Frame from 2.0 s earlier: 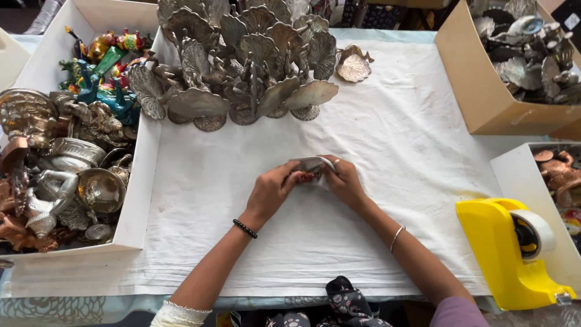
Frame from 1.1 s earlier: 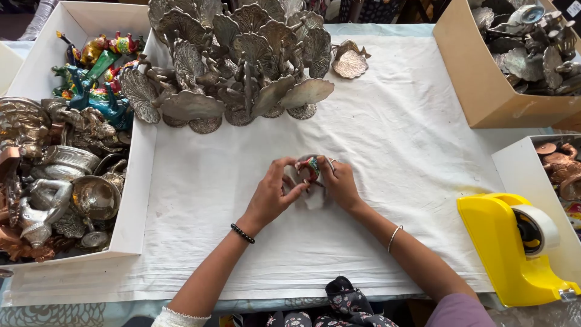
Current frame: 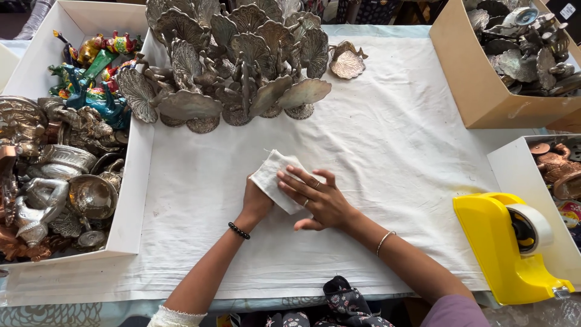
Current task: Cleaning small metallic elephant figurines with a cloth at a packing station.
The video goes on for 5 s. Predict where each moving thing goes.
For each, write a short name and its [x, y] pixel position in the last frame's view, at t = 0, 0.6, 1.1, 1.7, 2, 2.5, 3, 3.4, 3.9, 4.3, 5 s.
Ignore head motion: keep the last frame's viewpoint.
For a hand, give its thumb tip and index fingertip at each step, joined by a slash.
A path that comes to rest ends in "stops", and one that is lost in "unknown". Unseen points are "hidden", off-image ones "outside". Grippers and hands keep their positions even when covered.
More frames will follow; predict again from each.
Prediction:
small red painted elephant figurine: hidden hidden [309, 182] [307, 183] [277, 160] [304, 168] [296, 172] [298, 173] [299, 174] [301, 175] [311, 181]
small white cleaning cloth: [278, 179] [280, 181] [313, 188] [314, 180] [309, 163] [280, 187] [331, 152] [281, 167] [287, 190] [310, 176] [314, 200]
left hand: [282, 184]/[281, 180] [279, 178]/[287, 184] [302, 183]/[296, 195] [295, 178]/[288, 186] [275, 170]/[276, 185] [291, 198]/[290, 206] [291, 180]/[277, 196] [289, 179]/[278, 196] [295, 200]/[278, 213] [300, 184]/[293, 197] [307, 192]/[310, 169]
right hand: [289, 225]/[281, 182] [290, 201]/[284, 185] [320, 161]/[318, 180] [331, 156]/[326, 177] [319, 199]/[313, 179] [289, 218]/[276, 195] [351, 148]/[335, 152] [307, 193]/[287, 177] [298, 208]/[288, 196] [306, 177]/[305, 167] [317, 163]/[310, 168]

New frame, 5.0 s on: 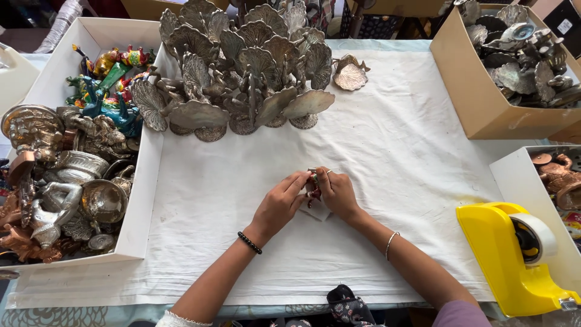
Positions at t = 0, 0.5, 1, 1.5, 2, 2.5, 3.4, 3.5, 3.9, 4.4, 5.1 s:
small red painted elephant figurine: [313, 186] [309, 185] [307, 181] [306, 177] [318, 185] [298, 173] [306, 177] [304, 178] [306, 178] [308, 181] [312, 173]
small white cleaning cloth: [316, 205] [312, 191] [298, 173] [314, 172] [327, 205] [334, 161] [315, 203] [314, 202] [316, 201] [319, 193] [306, 167]
left hand: [309, 198]/[312, 174] [298, 183]/[295, 178] [282, 173]/[283, 192] [288, 177]/[290, 195] [314, 209]/[312, 180] [288, 173]/[292, 181] [292, 178]/[293, 194] [290, 178]/[291, 195] [297, 181]/[290, 166] [307, 189]/[298, 183] [300, 184]/[295, 192]
right hand: [319, 169]/[312, 173] [325, 163]/[318, 170] [301, 205]/[289, 184] [310, 182]/[307, 164] [321, 168]/[314, 174] [345, 165]/[337, 154] [309, 182]/[306, 166] [308, 182]/[306, 165] [318, 168]/[310, 161] [327, 162]/[316, 159] [309, 180]/[308, 155]

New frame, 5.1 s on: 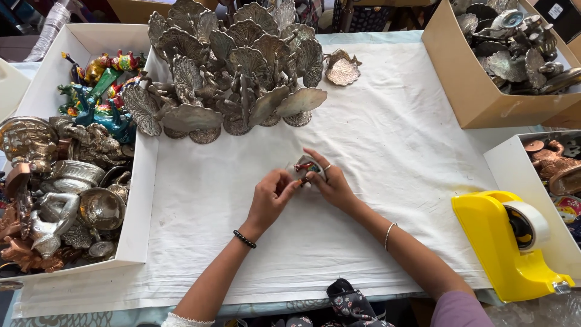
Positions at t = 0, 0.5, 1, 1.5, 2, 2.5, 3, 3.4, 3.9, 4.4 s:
small red painted elephant figurine: [307, 170] [304, 187] [285, 160] [289, 165] [293, 171] [297, 177] [306, 181] [289, 186] [296, 186] [303, 185]
small white cleaning cloth: [300, 164] [314, 187] [321, 159] [294, 180] [298, 177] [304, 177] [311, 176] [319, 171] [293, 182] [303, 181]
left hand: [295, 182]/[291, 190] [296, 186]/[297, 176] [281, 174]/[278, 188] [279, 188]/[281, 203] [275, 184]/[286, 193] [298, 187]/[285, 174] [302, 192]/[294, 167] [277, 168]/[273, 188] [282, 173]/[288, 190] [293, 180]/[286, 203]
right hand: [305, 178]/[302, 152] [308, 172]/[298, 166] [331, 161]/[325, 149] [303, 200]/[283, 183] [310, 192]/[285, 188] [308, 175]/[298, 156] [310, 166]/[303, 165] [322, 167]/[317, 157] [298, 191]/[289, 170] [311, 176]/[303, 165]

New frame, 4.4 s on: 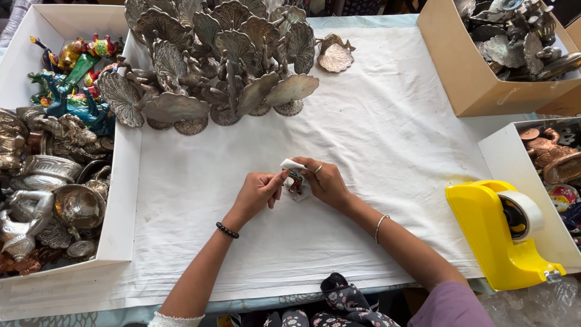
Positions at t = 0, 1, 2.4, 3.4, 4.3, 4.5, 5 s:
small red painted elephant figurine: [295, 179] [297, 177] [294, 178] hidden [282, 176] [280, 179] hidden
small white cleaning cloth: [295, 174] [308, 184] [308, 164] [301, 144] [295, 153] [293, 170] [283, 159]
left hand: [285, 174]/[279, 197] [292, 181]/[292, 168] [282, 170]/[279, 175] [292, 191]/[286, 171] [288, 185]/[287, 168] [284, 182]/[286, 169] [280, 185]/[278, 153]
right hand: [303, 169]/[295, 158] [302, 158]/[297, 161] [309, 165]/[301, 144] [297, 174]/[288, 149] [294, 180]/[296, 176] [296, 175]/[295, 161] [285, 191]/[282, 162]

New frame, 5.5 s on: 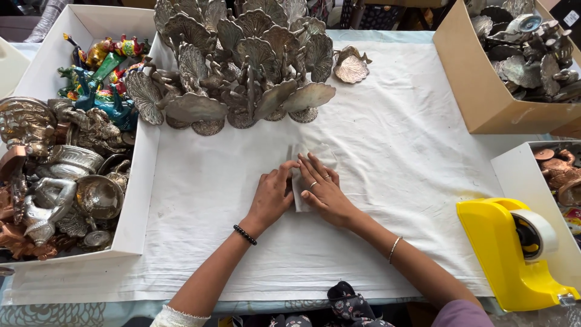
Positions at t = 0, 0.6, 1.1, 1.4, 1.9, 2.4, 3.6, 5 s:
small white cleaning cloth: [298, 178] [308, 163] [304, 163] [312, 153] [307, 159] stops
right hand: [299, 195]/[298, 163] [304, 190]/[305, 159] [297, 198]/[304, 163] [303, 187]/[311, 157] [299, 191]/[304, 167] [303, 188]/[300, 168] [304, 187]/[304, 166] [307, 185]/[316, 159]

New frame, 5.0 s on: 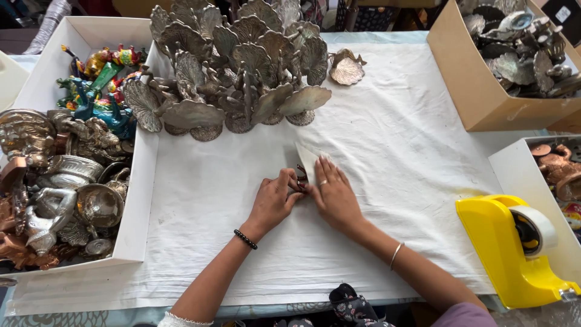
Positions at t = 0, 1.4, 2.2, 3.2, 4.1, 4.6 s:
small white cleaning cloth: [310, 160] [313, 168] [316, 160] [312, 163] [312, 147] [304, 150]
right hand: [306, 187]/[315, 161] [290, 210]/[308, 174] [303, 198]/[309, 179] [309, 187]/[309, 182] [305, 187]/[313, 162] [309, 187]/[311, 165]

